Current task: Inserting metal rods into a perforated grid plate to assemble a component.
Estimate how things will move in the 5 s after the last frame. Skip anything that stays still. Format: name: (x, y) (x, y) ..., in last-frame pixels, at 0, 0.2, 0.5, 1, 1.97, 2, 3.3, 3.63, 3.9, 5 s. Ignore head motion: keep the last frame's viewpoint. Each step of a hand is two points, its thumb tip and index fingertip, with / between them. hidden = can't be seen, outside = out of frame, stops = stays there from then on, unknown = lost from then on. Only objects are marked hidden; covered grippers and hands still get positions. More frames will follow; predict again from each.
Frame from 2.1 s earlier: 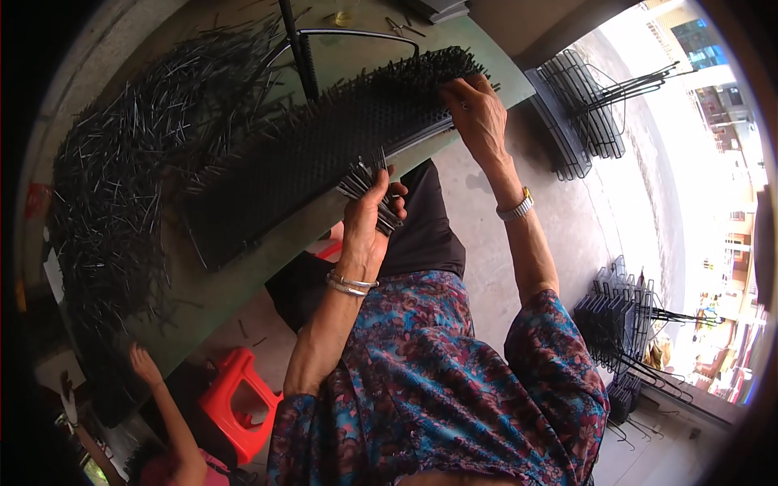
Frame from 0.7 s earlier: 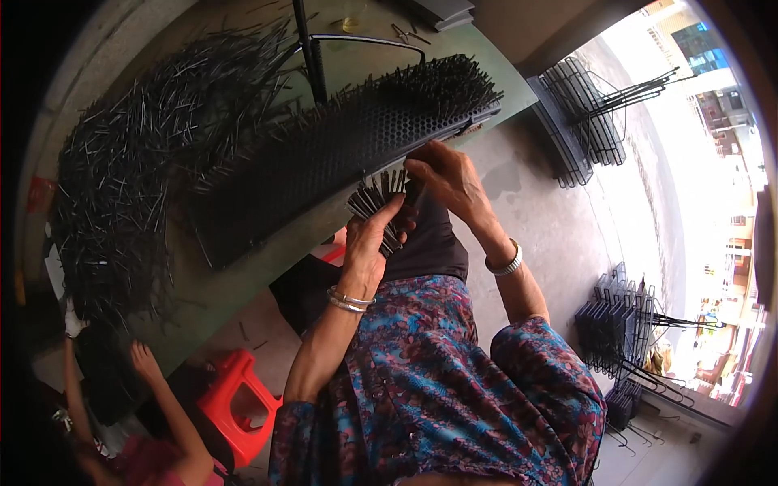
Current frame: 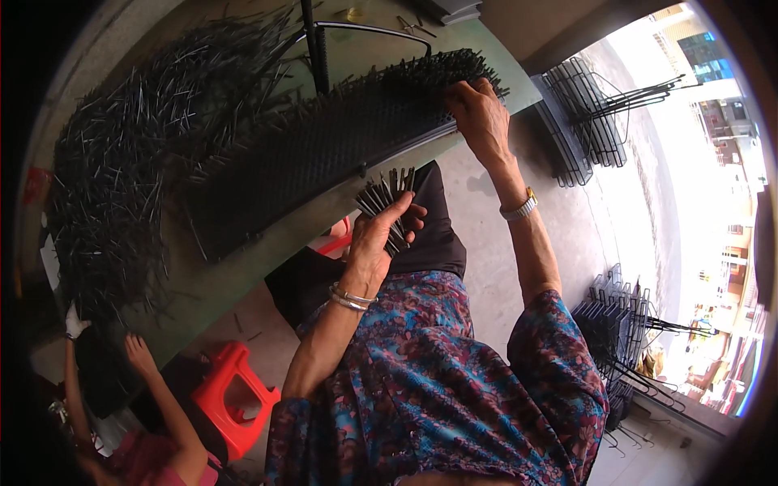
bundle of thin dark metal rods: (387, 207) (387, 207) (385, 206) (382, 200) (368, 196) (369, 195) (366, 187) (365, 188) (364, 187) (358, 196)
left hand: (408, 195)/(409, 198) (409, 195)/(410, 199) (407, 195)/(408, 198) (402, 188)/(405, 190) (372, 174)/(385, 175) (373, 174)/(386, 174) (375, 172)/(389, 175) (376, 171)/(387, 174) (376, 169)/(389, 173) (367, 171)/(382, 173)
right hand: (451, 99)/(452, 93) (452, 99)/(452, 92) (454, 91)/(456, 84) (455, 105)/(456, 96) (424, 71)/(427, 66) (421, 69)/(424, 64) (396, 64)/(397, 59) (393, 68)/(393, 61) (398, 65)/(402, 62) (418, 102)/(419, 99)

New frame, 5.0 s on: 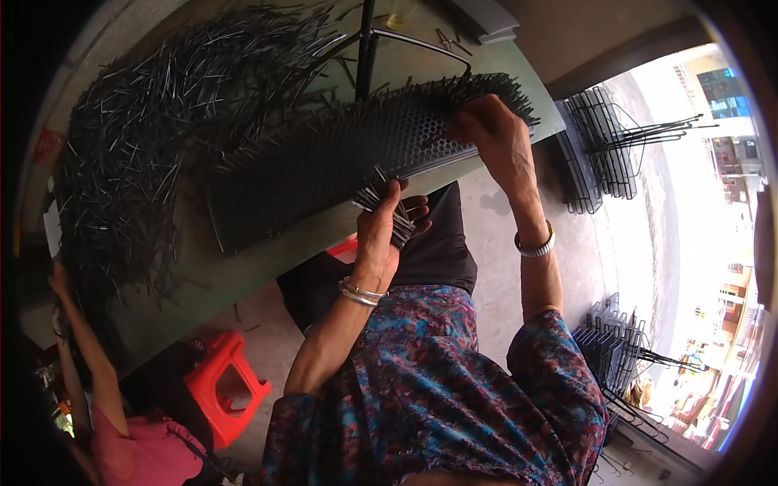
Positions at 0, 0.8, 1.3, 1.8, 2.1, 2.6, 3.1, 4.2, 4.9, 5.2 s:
left hand: (398, 183)/(411, 185) (402, 186)/(412, 186) (406, 182)/(418, 185) (418, 188)/(426, 194) (419, 190)/(428, 195) (405, 184)/(414, 186) (404, 190)/(415, 189) (400, 190)/(411, 191) (413, 189)/(423, 193) (424, 194)/(431, 198)
right hand: (458, 121)/(458, 119) (458, 95)/(459, 91) (442, 102)/(444, 88) (423, 166)/(421, 167) (427, 167)/(424, 169) (481, 116)/(479, 111) (482, 94)/(480, 89) (458, 103)/(458, 95) (427, 151)/(425, 140) (427, 170)/(428, 169)

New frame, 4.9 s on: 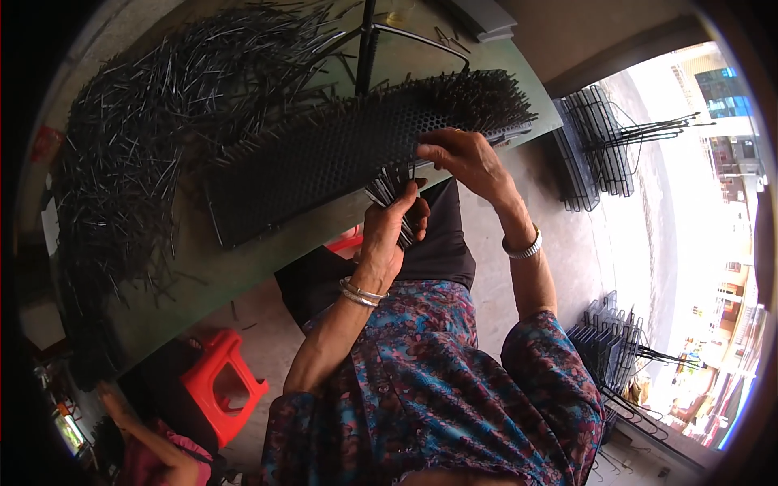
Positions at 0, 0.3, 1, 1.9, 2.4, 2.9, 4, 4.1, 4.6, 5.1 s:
left hand: (412, 183)/(423, 187) (423, 187)/(430, 192) (405, 182)/(415, 183) (396, 188)/(406, 188) (406, 185)/(415, 186) (427, 190)/(431, 191) (392, 187)/(404, 185) (392, 187)/(404, 185) (398, 185)/(407, 189) (411, 189)/(420, 191)
right hand: (426, 145)/(424, 135) (426, 164)/(427, 163) (495, 118)/(497, 113) (489, 111)/(490, 108) (472, 108)/(471, 94) (433, 171)/(431, 170) (504, 111)/(505, 108) (504, 112)/(503, 108) (482, 111)/(482, 106) (483, 110)/(483, 104)

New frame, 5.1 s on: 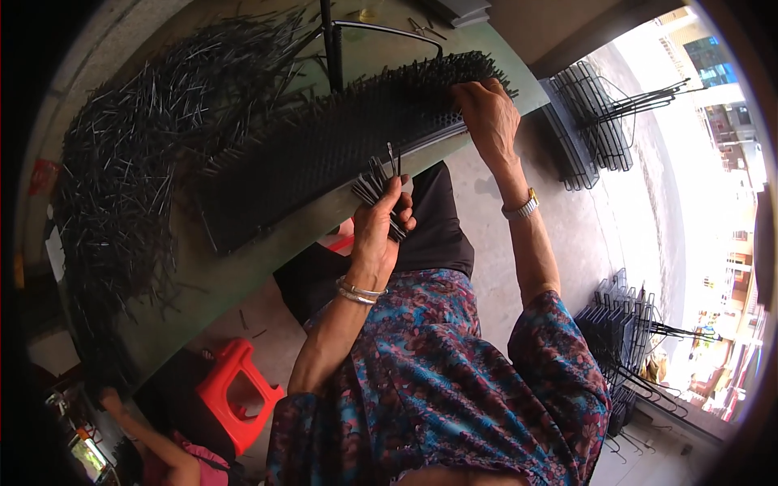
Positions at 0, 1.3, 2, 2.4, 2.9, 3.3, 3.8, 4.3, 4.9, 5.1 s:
bundle of thin dark metal rods: (381, 192) (387, 200) (391, 197) (388, 198) (369, 198) (369, 193) (367, 198) (359, 193) stops
left hand: (394, 179)/(405, 181) (403, 184)/(414, 187) (409, 180)/(423, 185) (410, 180)/(419, 191) (383, 172)/(399, 182) (373, 173)/(390, 176) (371, 177)/(386, 178) (370, 175)/(383, 177) (371, 170)/(385, 173) (373, 169)/(385, 172)
right hand: (460, 93)/(460, 87) (494, 106)/(494, 101) (471, 115)/(469, 106) (412, 159)/(409, 161) (418, 138)/(416, 139) (427, 68)/(430, 63) (415, 64)/(416, 59) (397, 66)/(398, 60) (401, 77)/(403, 68) (374, 139)/(376, 140)

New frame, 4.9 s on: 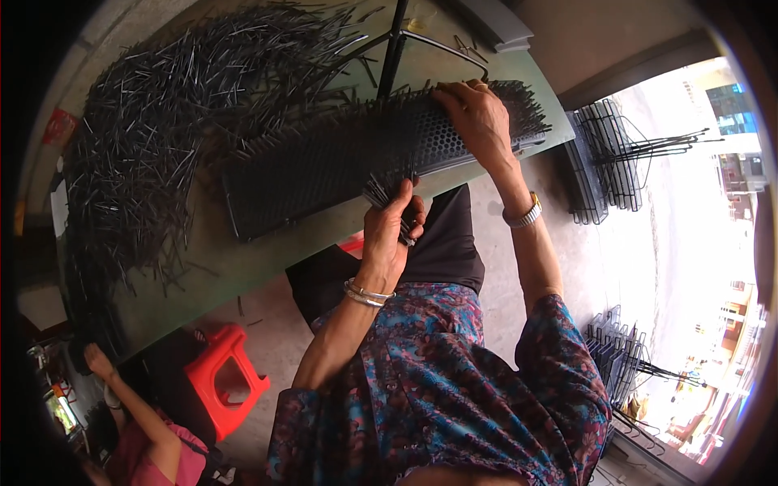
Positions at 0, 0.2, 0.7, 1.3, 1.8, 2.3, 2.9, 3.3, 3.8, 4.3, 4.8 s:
bundle of thin dark metal rods: (390, 202) (390, 201) (384, 204) (392, 206) (391, 202) (391, 198) (394, 199) (392, 201) (389, 204) (399, 193) (407, 194)
left hand: (406, 180)/(417, 185) (409, 179)/(418, 184) (401, 180)/(410, 183) (403, 188)/(414, 185) (403, 185)/(415, 189) (406, 178)/(420, 180) (410, 178)/(422, 184) (400, 185)/(412, 190) (401, 186)/(413, 191) (413, 179)/(429, 183) (426, 184)/(436, 188)
right hand: (447, 94)/(449, 86) (414, 151)/(414, 152) (453, 101)/(449, 101) (441, 84)/(438, 78) (434, 91)/(430, 84) (433, 90)/(436, 78) (441, 148)/(439, 149) (475, 94)/(478, 89) (468, 97)/(468, 92) (461, 103)/(462, 90) (432, 166)/(433, 166)

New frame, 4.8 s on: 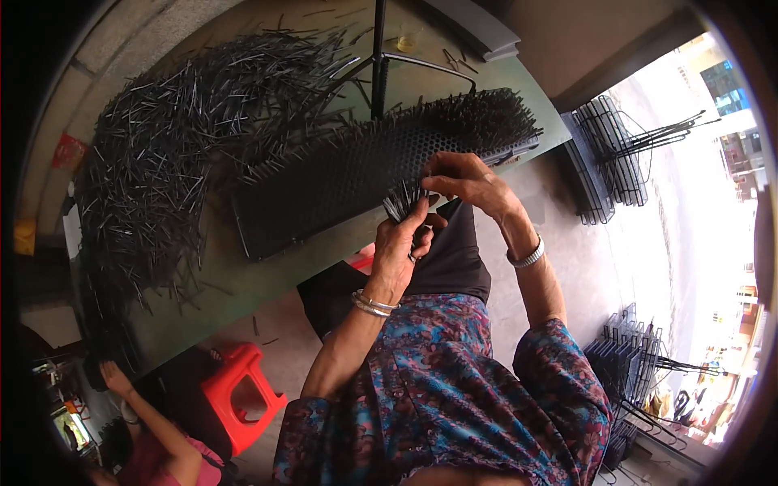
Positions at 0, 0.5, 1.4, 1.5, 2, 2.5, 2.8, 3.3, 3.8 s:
bundle of thin dark metal rods: (405, 209) (407, 211) (398, 215) stops
left hand: (421, 198)/(433, 201) (429, 199)/(435, 203) (409, 195)/(424, 200) (410, 194)/(424, 199) (405, 201)/(420, 204) stops
right hand: (426, 181)/(427, 181) (437, 181)/(434, 179) (482, 117)/(485, 113) (480, 114)/(484, 109) (477, 118)/(480, 113) (475, 113)/(477, 106) (473, 113)/(476, 105) stops

